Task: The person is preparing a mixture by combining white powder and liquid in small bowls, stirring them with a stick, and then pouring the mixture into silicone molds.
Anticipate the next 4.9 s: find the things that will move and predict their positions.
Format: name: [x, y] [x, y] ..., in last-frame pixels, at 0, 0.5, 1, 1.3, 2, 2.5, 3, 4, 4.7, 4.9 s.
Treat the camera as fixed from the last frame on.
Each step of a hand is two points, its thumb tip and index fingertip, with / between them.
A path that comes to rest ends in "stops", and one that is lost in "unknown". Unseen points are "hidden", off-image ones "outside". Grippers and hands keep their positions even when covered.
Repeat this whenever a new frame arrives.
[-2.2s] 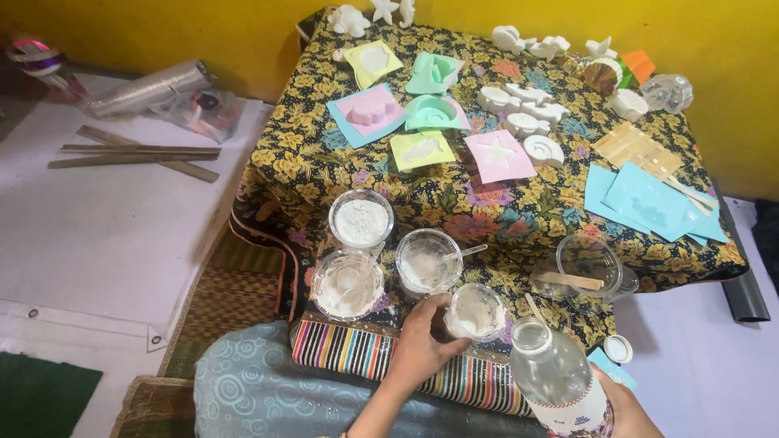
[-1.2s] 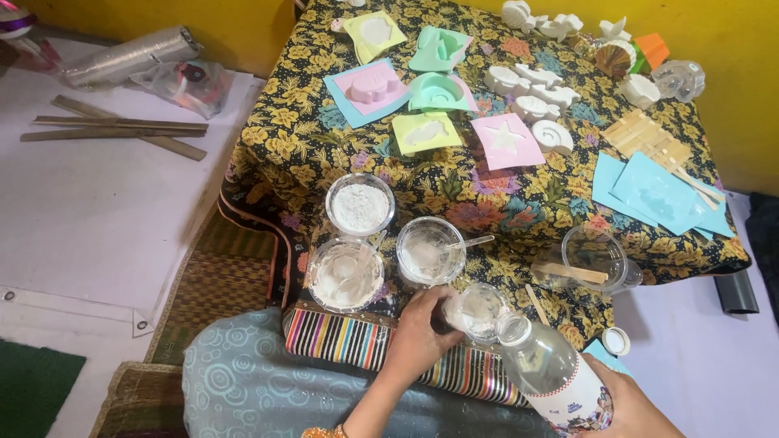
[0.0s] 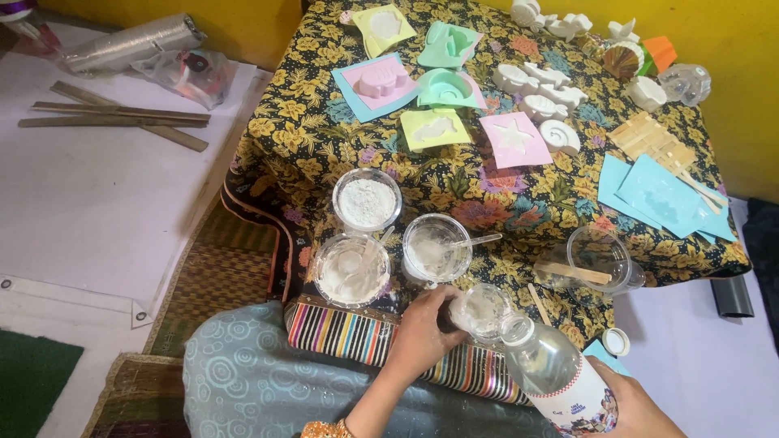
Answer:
clear water bottle with cartoon label: [560, 381] [614, 353] [442, 30] [343, 23] [325, 30] [331, 38] stops
small clear plastic mixing cup: [481, 311] [481, 311] [480, 301] [457, 303] [470, 303] [479, 303] [481, 308] [474, 317] stops
small clear plastic spoon: [359, 271] [359, 271] [359, 271] [359, 271] [359, 271] [359, 271] [370, 265] hidden [380, 281] [392, 284]
right hand: [573, 432]/[574, 362] [615, 351]/[613, 319] [403, 129]/[412, 46] [319, 86]/[351, 26] [285, 87]/[342, 30] [401, 216]/[397, 194] [388, 253]/[378, 246] [368, 257]/[369, 256] [415, 260]/[401, 253] [432, 273]/[418, 260]

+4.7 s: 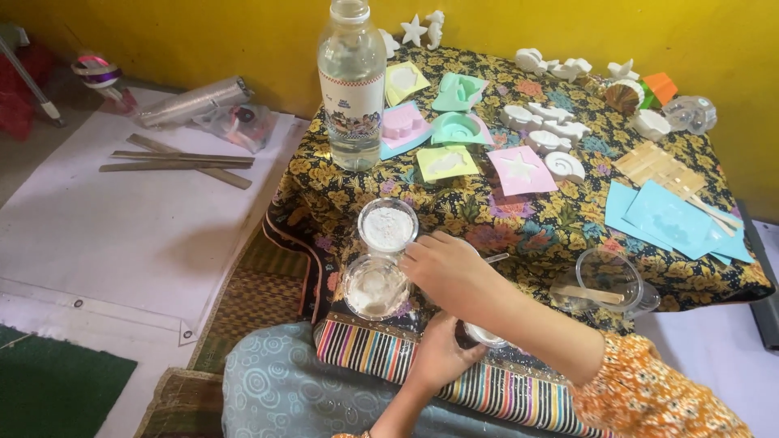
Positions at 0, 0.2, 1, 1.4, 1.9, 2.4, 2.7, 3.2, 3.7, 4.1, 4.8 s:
small clear plastic spoon: [392, 290] [399, 288] [479, 336] [485, 339] stops
left hand: [484, 349]/[475, 314] [484, 349]/[472, 301] [485, 359]/[484, 312] [480, 357]/[484, 315] [480, 356]/[489, 315] [481, 358]/[490, 316] [483, 360]/[490, 316] [484, 360]/[495, 317] [491, 364]/[494, 316] [488, 358]/[488, 308] [480, 361]/[489, 317]
right hand: [424, 274]/[412, 268] [437, 284]/[425, 272] [499, 351]/[480, 343] [509, 349]/[494, 342] [502, 354]/[490, 347] [504, 353]/[490, 342] [508, 354]/[497, 350] [506, 342]/[490, 337] [511, 356]/[499, 348] [503, 350]/[494, 340] [516, 353]/[500, 336]

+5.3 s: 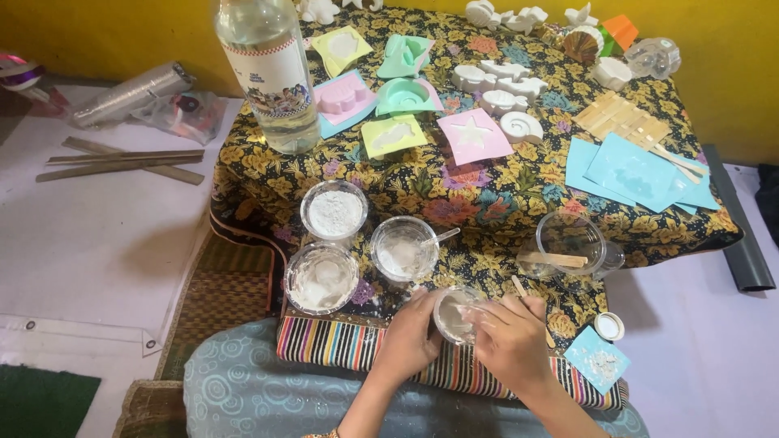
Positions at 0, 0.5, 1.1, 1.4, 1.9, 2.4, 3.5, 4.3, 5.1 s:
right hand: [479, 318]/[465, 311] [468, 325]/[454, 320] [475, 312]/[460, 307] [466, 322]/[449, 314] [479, 325]/[465, 314] [469, 330]/[455, 321] [471, 330]/[458, 320] [469, 326]/[452, 319] [477, 327]/[464, 317]

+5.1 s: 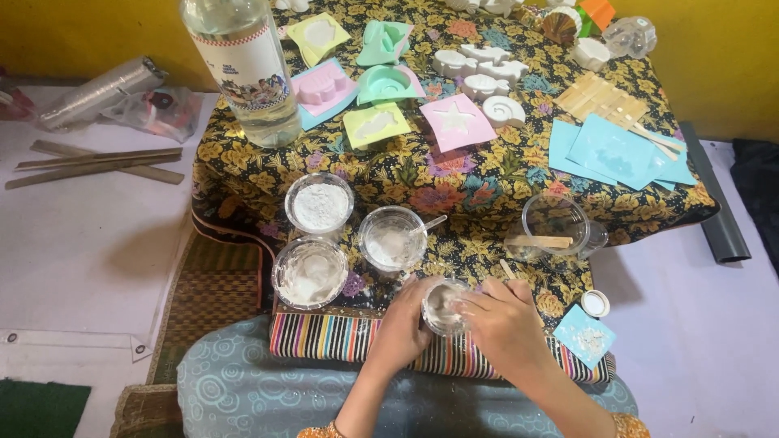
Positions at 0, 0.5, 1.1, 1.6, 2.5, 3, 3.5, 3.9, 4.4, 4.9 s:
small clear plastic mixing cup: [447, 307] [449, 306] [456, 315] [444, 311] [440, 318] [440, 304] [442, 310] [440, 321] stops
small clear plastic spoon: [453, 305] [453, 297] [470, 326] [452, 326] [445, 315] [435, 316] [438, 310] [434, 313] [437, 324] [451, 324]
left hand: [431, 328]/[441, 277] [434, 324]/[438, 280] [428, 321]/[437, 297] [441, 328]/[439, 290] [440, 329]/[445, 293] [446, 331]/[436, 279] [445, 333]/[445, 292] [446, 334]/[448, 307] stops
right hand: [469, 315]/[456, 306] [471, 315]/[454, 296] [498, 343]/[488, 333] [486, 344]/[471, 330] [455, 320]/[445, 309] [453, 325]/[436, 317] [447, 319]/[436, 313] [446, 324]/[437, 312] [446, 334]/[433, 335] [464, 329]/[452, 321]

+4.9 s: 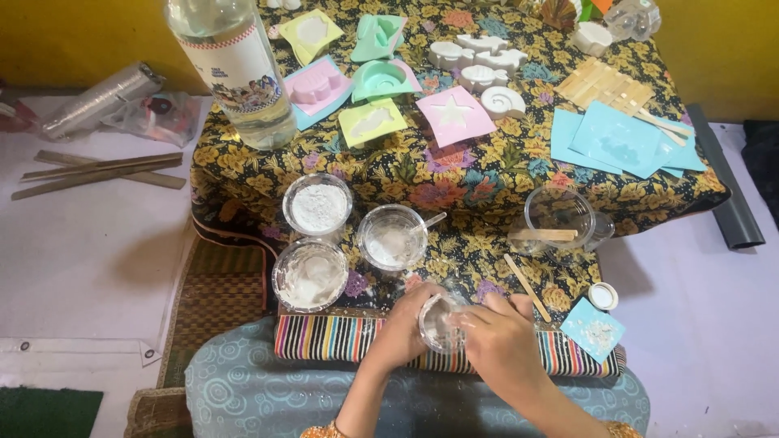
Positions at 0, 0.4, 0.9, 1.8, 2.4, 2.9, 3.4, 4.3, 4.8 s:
left hand: [448, 332]/[449, 299] [446, 331]/[447, 302] [442, 329]/[447, 301] [448, 331]/[449, 300] [449, 335]/[449, 313] stops
right hand: [464, 325]/[451, 317] [454, 318]/[440, 318] [454, 324]/[434, 325] [467, 319]/[451, 307] [456, 323]/[436, 324] [463, 317]/[451, 316] [461, 334]/[446, 331] [448, 331]/[433, 328] [468, 327]/[452, 326]

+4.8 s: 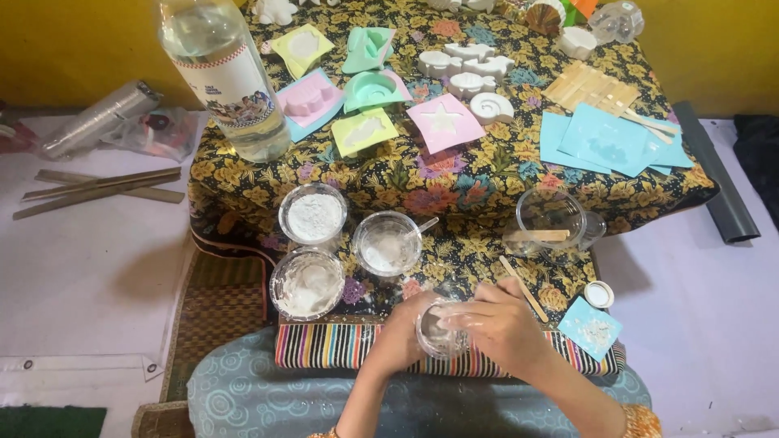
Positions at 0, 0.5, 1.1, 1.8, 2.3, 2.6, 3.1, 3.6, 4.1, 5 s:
small clear plastic mixing cup: [442, 328] [436, 313] [436, 299] [430, 299] [416, 300] [408, 310] [418, 327] stops
small clear plastic spoon: [441, 316] [449, 317] [446, 315] [440, 315] [424, 316] [411, 319] [418, 341] stops
mint green silicone seahorse mold: [369, 49] [369, 49] [369, 49] outside [496, 253] [501, 328] [473, 306] [470, 298] [470, 295] [606, 312]
left hand: [447, 343]/[446, 311] [450, 336]/[445, 301] [449, 329]/[438, 283] [438, 325]/[424, 275] [438, 327]/[432, 291] [432, 331]/[421, 295] [435, 361]/[414, 300] [434, 351]/[417, 302] [437, 357]/[432, 314] [439, 354]/[435, 325]
right hand: [462, 325]/[446, 324] [467, 337]/[455, 313] [390, 75]/[391, 71] [398, 2]/[407, 11] [550, 242]/[545, 236] [516, 290]/[503, 282] [486, 310]/[520, 287] [468, 332]/[505, 324] [488, 317]/[488, 304] [628, 339]/[642, 339]

